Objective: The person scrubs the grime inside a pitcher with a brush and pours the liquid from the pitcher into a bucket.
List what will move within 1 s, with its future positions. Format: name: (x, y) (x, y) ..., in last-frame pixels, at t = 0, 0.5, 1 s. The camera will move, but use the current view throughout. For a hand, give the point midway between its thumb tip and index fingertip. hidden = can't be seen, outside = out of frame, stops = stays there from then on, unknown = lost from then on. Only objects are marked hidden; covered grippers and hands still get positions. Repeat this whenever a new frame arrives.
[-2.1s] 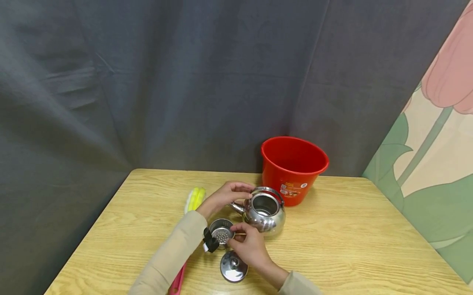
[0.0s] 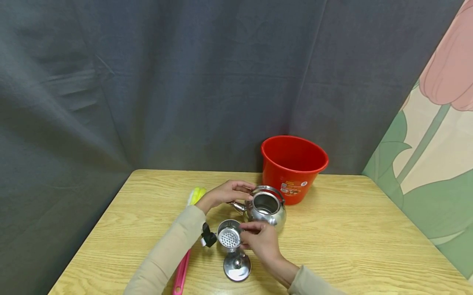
perforated metal strainer cup: (230, 235) (243, 231) hidden
right hand: (246, 231) (260, 225) unknown

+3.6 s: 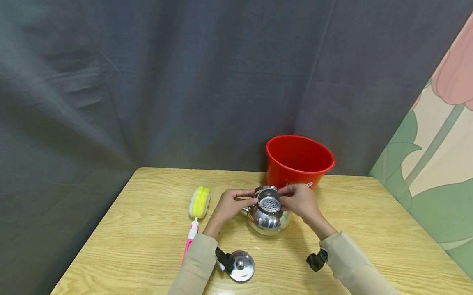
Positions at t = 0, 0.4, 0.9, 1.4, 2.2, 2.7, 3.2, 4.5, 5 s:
right hand: (284, 197) (282, 199) (282, 203) (283, 204) (276, 199) (272, 212) (268, 227) (250, 261) (245, 265)

